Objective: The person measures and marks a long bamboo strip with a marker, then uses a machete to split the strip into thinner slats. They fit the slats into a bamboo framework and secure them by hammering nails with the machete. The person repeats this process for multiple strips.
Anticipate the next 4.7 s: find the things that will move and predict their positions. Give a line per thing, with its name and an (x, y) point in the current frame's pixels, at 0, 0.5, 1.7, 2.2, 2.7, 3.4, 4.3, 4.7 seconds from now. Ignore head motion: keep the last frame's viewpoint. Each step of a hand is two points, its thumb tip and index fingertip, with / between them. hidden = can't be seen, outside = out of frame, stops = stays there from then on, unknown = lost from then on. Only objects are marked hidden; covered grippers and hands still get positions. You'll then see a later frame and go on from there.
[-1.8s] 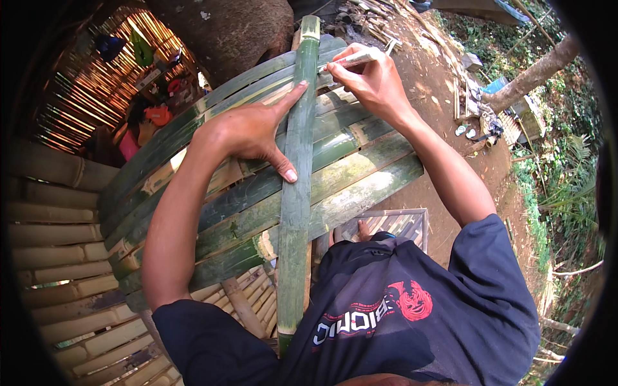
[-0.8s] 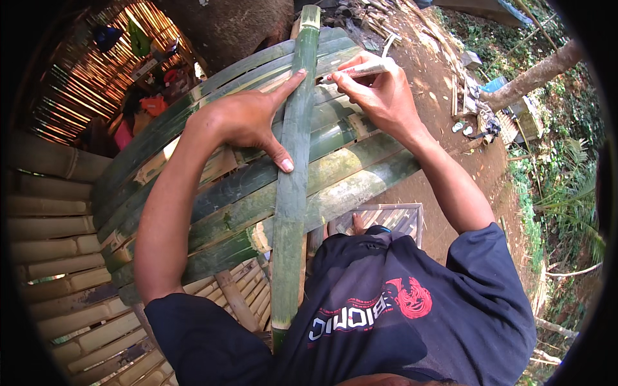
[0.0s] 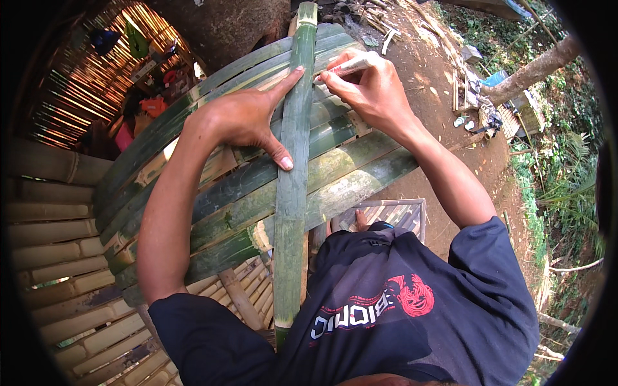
white marker pen: (348, 68) (356, 77) (352, 92) (357, 108) (352, 114) (350, 124) (357, 149) (356, 154)
right hand: (324, 77)/(333, 74) (332, 86)/(339, 84) (327, 104)/(334, 99) (334, 117)/(335, 115) (329, 124)/(331, 122) (327, 132)/(334, 128) (330, 159)/(335, 153) (330, 165)/(333, 158)

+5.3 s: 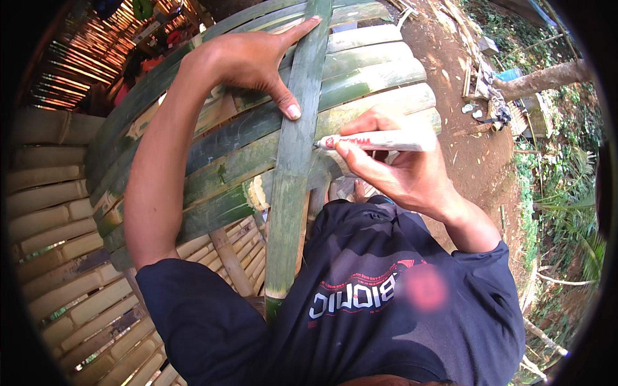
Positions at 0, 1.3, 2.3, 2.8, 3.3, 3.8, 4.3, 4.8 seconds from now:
long green bamboo strip: (297, 125) (298, 133) (298, 111) (275, 117) (253, 365) outside (393, 342) (397, 290)
white marker pen: (375, 142) (369, 193) (518, 136) (498, 96) (491, 88) (445, 95) (420, 175) (399, 185)
left hand: (286, 120)/(313, 18) (295, 117)/(299, 20) (295, 170)/(247, 160) (288, 174)/(270, 175) (360, 374)/(321, 367) (400, 359)/(380, 360) (393, 286)/(387, 288) (398, 250)/(393, 250)
right hand: (342, 151)/(341, 145) (339, 197)/(341, 189) (519, 130)/(514, 126) (496, 92)/(491, 91) (495, 81)/(485, 86) (459, 100)/(446, 89) (423, 188)/(412, 184) (399, 196)/(389, 192)

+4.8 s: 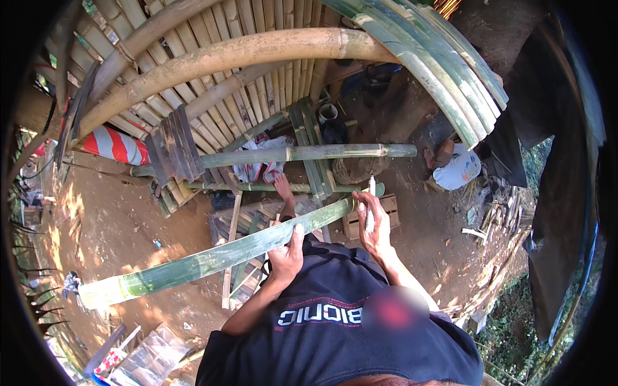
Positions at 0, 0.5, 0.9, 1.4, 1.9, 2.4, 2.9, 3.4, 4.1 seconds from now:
long green bamboo strip: (241, 249) (251, 240) (250, 231) (262, 218) (279, 199) (262, 228) (287, 260) (277, 245) (263, 192)
white marker pen: (371, 201) (349, 205) (350, 201) (358, 187) (354, 183) (354, 181) (325, 210) (321, 210) (424, 207)
left hand: (297, 228)/(294, 224) (299, 230)/(299, 229) (305, 223)/(305, 219) (309, 205)/(305, 208) (297, 198)/(295, 196) (300, 205)/(302, 206) (281, 257)/(289, 248) (263, 246)/(270, 236) (252, 187)/(266, 182)
right hand: (360, 205)/(359, 195) (339, 205)/(340, 197) (342, 196)/(343, 192) (350, 180)/(351, 179) (345, 178)/(346, 175) (342, 175)/(342, 173) (316, 218)/(312, 211) (315, 216)/(312, 207) (417, 199)/(413, 195)

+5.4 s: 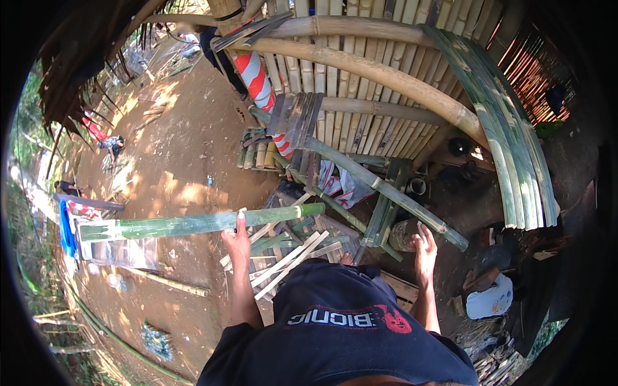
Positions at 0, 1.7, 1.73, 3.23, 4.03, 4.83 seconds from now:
long green bamboo strip: (212, 222) (215, 246) (213, 249) (264, 246) (291, 232) (289, 237)
white marker pen: (422, 234) (391, 273) (390, 273) (403, 256) (298, 271) (302, 270)
left hand: (239, 216)/(240, 217) (239, 244)/(242, 244) (237, 246)/(240, 245) (245, 237)/(256, 233) (270, 235)/(284, 239) (279, 239)/(299, 237)
right hand: (417, 236)/(421, 225) (390, 284)/(388, 281) (389, 284)/(387, 281) (392, 259)/(391, 260) (303, 284)/(307, 277) (304, 280)/(308, 274)

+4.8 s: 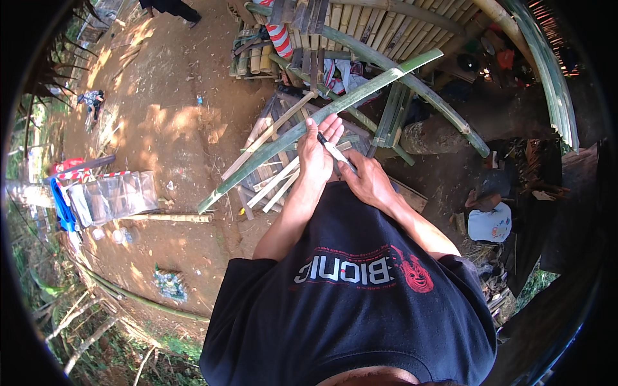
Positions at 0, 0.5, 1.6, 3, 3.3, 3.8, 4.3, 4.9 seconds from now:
long green bamboo strip: (317, 118) (321, 124) (334, 117) (388, 10) (465, 34) (499, 41) (505, 29) (508, 29)
white marker pen: (337, 154) (340, 158) (333, 183) (471, 171) (529, 210) (523, 215) (540, 172) (546, 154)
left hand: (305, 119)/(328, 117) (310, 127)/(331, 122) (291, 128)/(317, 130) (397, 12)/(402, 14) (471, 8)/(458, 0) outside outside outside
right hand: (342, 166)/(344, 159) (343, 168)/(343, 161) (338, 192)/(336, 187) (468, 165)/(461, 165) (530, 201)/(524, 197) (528, 206)/(523, 202) (538, 159)/(527, 151) (547, 148)/(535, 136)

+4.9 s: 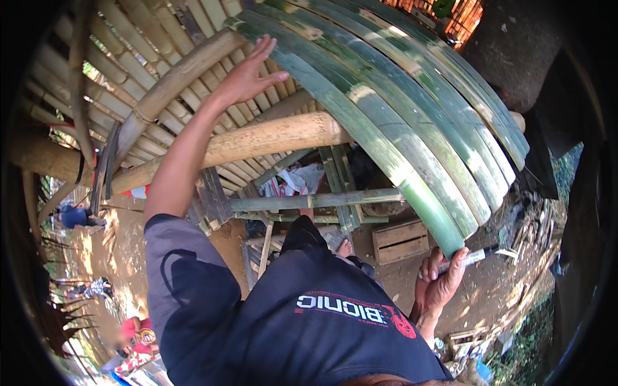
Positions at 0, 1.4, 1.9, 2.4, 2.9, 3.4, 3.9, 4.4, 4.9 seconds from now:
long green bamboo strip: (357, 125) (347, 145) (353, 140) (364, 135) (376, 148) (345, 147) (385, 163) (421, 225) (421, 225)
white marker pen: (467, 260) (462, 250) (465, 253) (469, 255) (477, 257) (486, 253) (470, 263) (395, 248) (347, 266)
left hand: (286, 78)/(272, 39) (272, 71)/(267, 39) (277, 73)/(269, 40) (280, 70)/(272, 38) (299, 66)/(274, 30) (267, 48)/(249, 21) (282, 246)/(278, 239) (279, 320)/(281, 319) (331, 353)/(335, 354)
right hand: (468, 251)/(449, 244) (447, 248)/(431, 253) (455, 253)/(434, 243) (465, 255)/(446, 236) (481, 256)/(462, 241) (490, 248)/(479, 232) (486, 254)/(466, 238) (394, 248)/(390, 248) (343, 266)/(343, 262)

